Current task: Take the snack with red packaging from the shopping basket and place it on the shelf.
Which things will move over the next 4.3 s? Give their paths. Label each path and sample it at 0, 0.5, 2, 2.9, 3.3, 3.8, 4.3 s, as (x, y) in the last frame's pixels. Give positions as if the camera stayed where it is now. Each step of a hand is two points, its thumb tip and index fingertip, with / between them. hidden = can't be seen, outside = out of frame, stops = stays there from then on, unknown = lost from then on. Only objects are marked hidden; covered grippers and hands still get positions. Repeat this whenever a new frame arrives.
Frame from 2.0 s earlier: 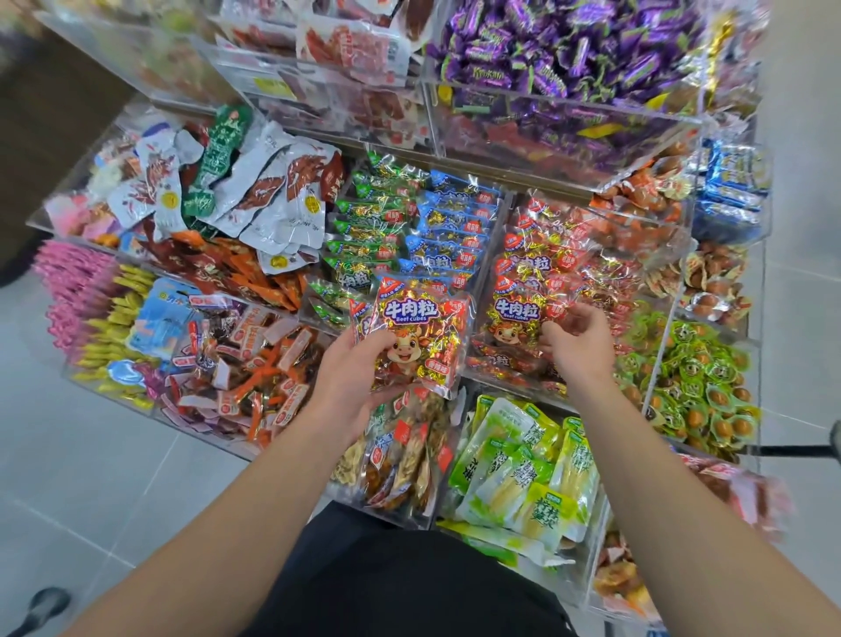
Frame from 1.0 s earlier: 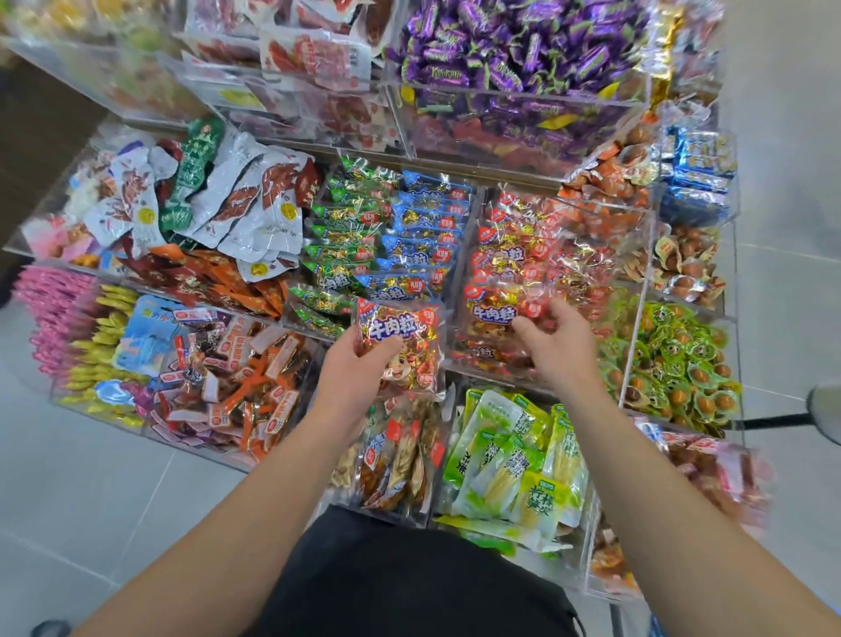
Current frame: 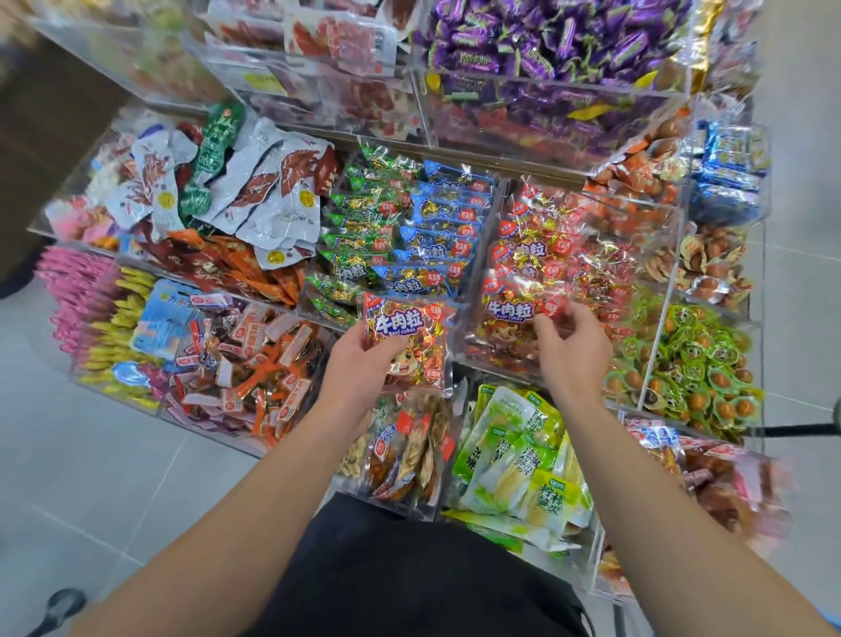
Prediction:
red beef cube snack packet: (516, 319) (517, 325) (521, 296) stops
red beef cube snack packet: (407, 340) (413, 342) (521, 335) (517, 324) (512, 341) (509, 338) (508, 328)
left hand: (408, 328)/(391, 319) (415, 330)/(392, 321) (507, 323)/(513, 272) (487, 328)/(490, 280) (488, 340)/(487, 314) (486, 321)/(486, 306) (483, 323)/(477, 309)
right hand: (540, 312)/(546, 313) (535, 326)/(550, 322) (543, 336)/(575, 325) (532, 347)/(556, 326) (533, 351)/(541, 347) (530, 341)/(541, 352) (531, 323)/(548, 295)

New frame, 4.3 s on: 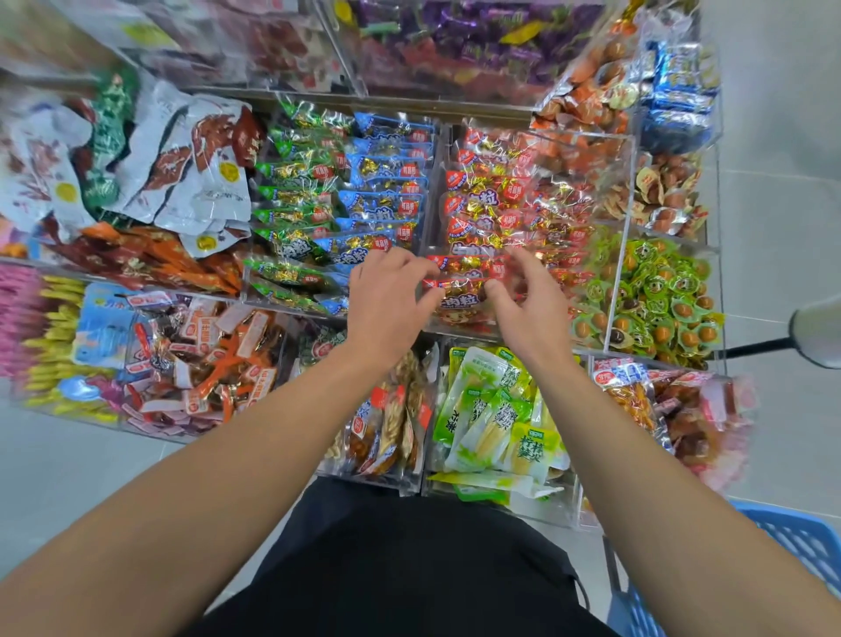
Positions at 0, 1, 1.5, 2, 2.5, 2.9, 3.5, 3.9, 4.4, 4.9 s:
red beef cube snack packet: (465, 288) (459, 314) hidden hidden hidden hidden hidden hidden hidden hidden
red beef cube snack packet: hidden hidden hidden hidden (677, 540) (677, 540) (676, 549) (735, 572) (729, 504) (722, 501)
red beef cube snack packet: hidden hidden hidden hidden (713, 540) (713, 540) (713, 540) (713, 540) (708, 534) (739, 556)
left hand: (439, 285)/(432, 271) (407, 348)/(405, 316) (406, 530)/(411, 500) outside outside outside (754, 566)/(754, 552) (774, 584)/(767, 571) (766, 516)/(767, 508) (759, 509)/(758, 502)
right hand: (488, 279)/(504, 247) (501, 353)/(542, 322) (467, 594)/(490, 573) outside outside outside (701, 576)/(702, 572) (796, 605)/(792, 596) (715, 548)/(717, 559) (747, 572)/(740, 576)

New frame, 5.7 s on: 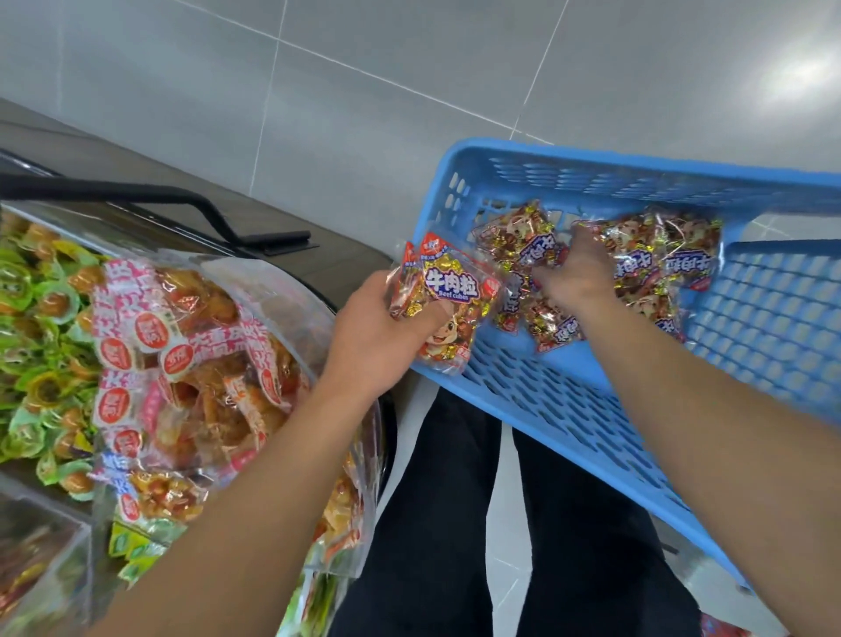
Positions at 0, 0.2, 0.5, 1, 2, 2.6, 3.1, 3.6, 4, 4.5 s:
red beef cube snack packet: (410, 296) (411, 298) (412, 306) (430, 309) hidden hidden hidden hidden hidden hidden
red beef cube snack packet: (447, 301) (448, 301) (452, 313) (474, 316) outside outside outside outside outside outside
red beef cube snack packet: (518, 238) (509, 244) (594, 251) (589, 249) outside hidden outside outside outside outside
left hand: (456, 302)/(428, 289) (452, 302)/(426, 288) (460, 315)/(428, 300) (476, 322)/(453, 307) outside outside outside outside outside outside
right hand: (528, 267)/(568, 235) (517, 265)/(537, 256) (586, 273)/(593, 270) (578, 275)/(604, 262) outside unknown

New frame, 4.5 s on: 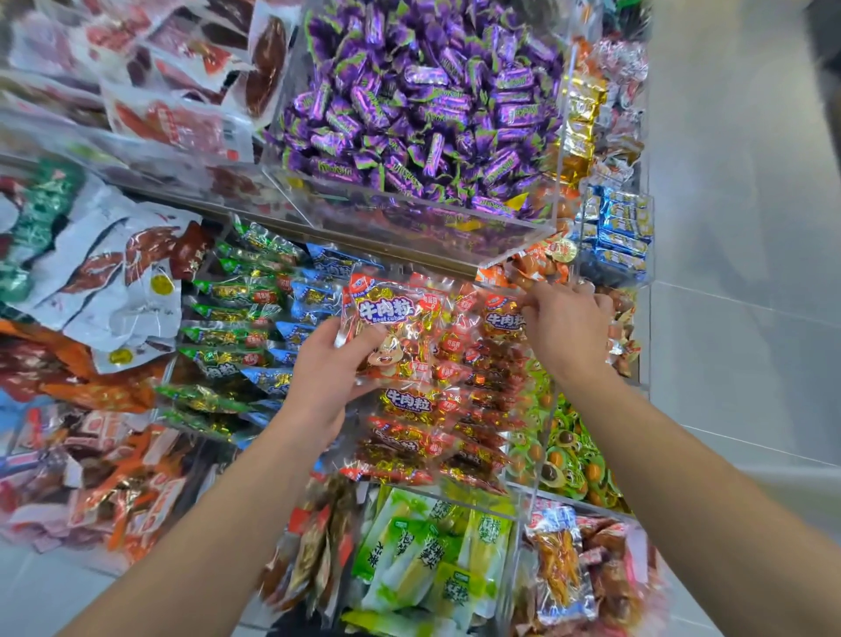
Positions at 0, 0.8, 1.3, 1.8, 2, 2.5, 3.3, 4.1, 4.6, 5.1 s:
red beef cube snack packet: hidden hidden (413, 347) (402, 345) (401, 346) (408, 353) (525, 345) (502, 366) stops
red beef cube snack packet: (393, 327) (428, 336) (551, 315) (499, 334) (500, 337) (503, 342) hidden (505, 339) stops
left hand: (377, 317)/(335, 305) (402, 340)/(402, 331) (411, 334)/(392, 304) (398, 338)/(386, 325) (397, 337)/(381, 317) (400, 343)/(390, 338) (409, 341)/(411, 318) (384, 360)/(363, 313) stops
right hand: (537, 302)/(535, 304) (532, 315)/(540, 296) (578, 309)/(583, 291) (510, 328)/(516, 305) (508, 328)/(520, 317) (536, 325)/(540, 315) (551, 341)/(559, 319) (517, 363)/(522, 343) (519, 361)/(531, 341) (551, 344)/(551, 341)

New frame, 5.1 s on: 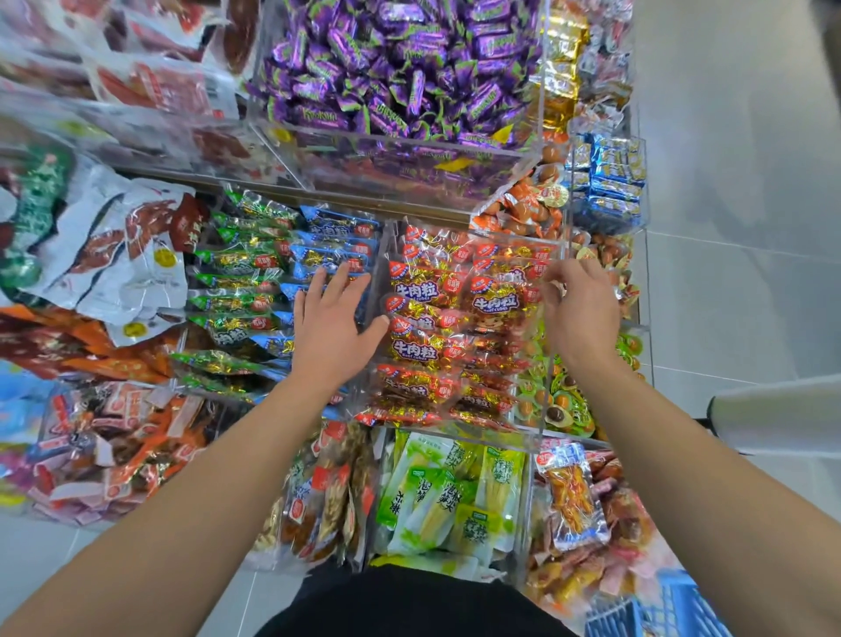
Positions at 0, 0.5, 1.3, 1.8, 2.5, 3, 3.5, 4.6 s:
left hand: (383, 312)/(363, 272) (382, 314)/(363, 273) (457, 555)/(470, 503) outside outside outside outside/(672, 636) outside
right hand: (548, 283)/(548, 280) (547, 287)/(558, 266) (506, 628)/(526, 598) outside outside outside outside outside

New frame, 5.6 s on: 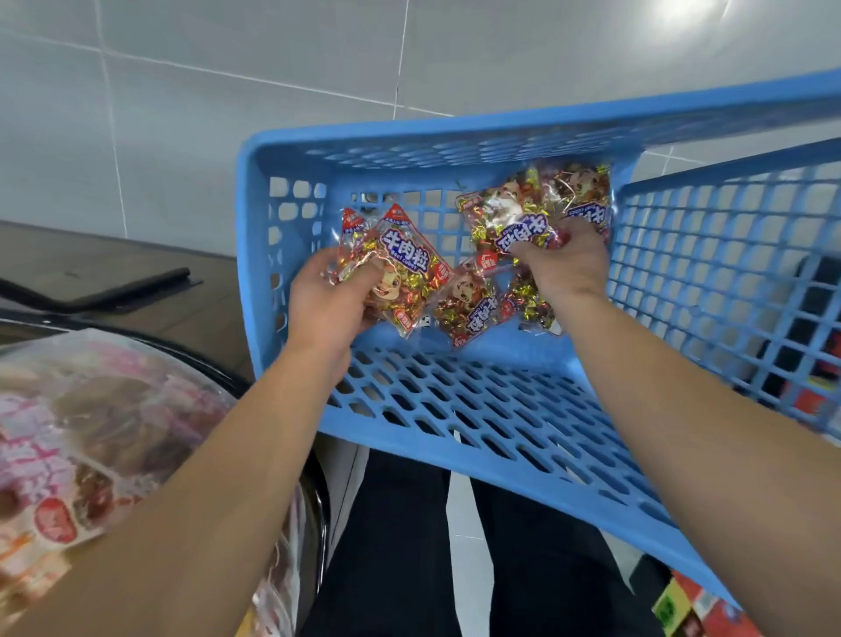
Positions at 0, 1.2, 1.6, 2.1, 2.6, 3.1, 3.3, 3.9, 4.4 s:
red beef cube snack packet: (360, 260) hidden hidden outside outside outside outside outside outside
red beef cube snack packet: (399, 267) hidden hidden outside outside outside outside hidden outside
red beef cube snack packet: (510, 219) hidden hidden hidden outside outside outside hidden hidden

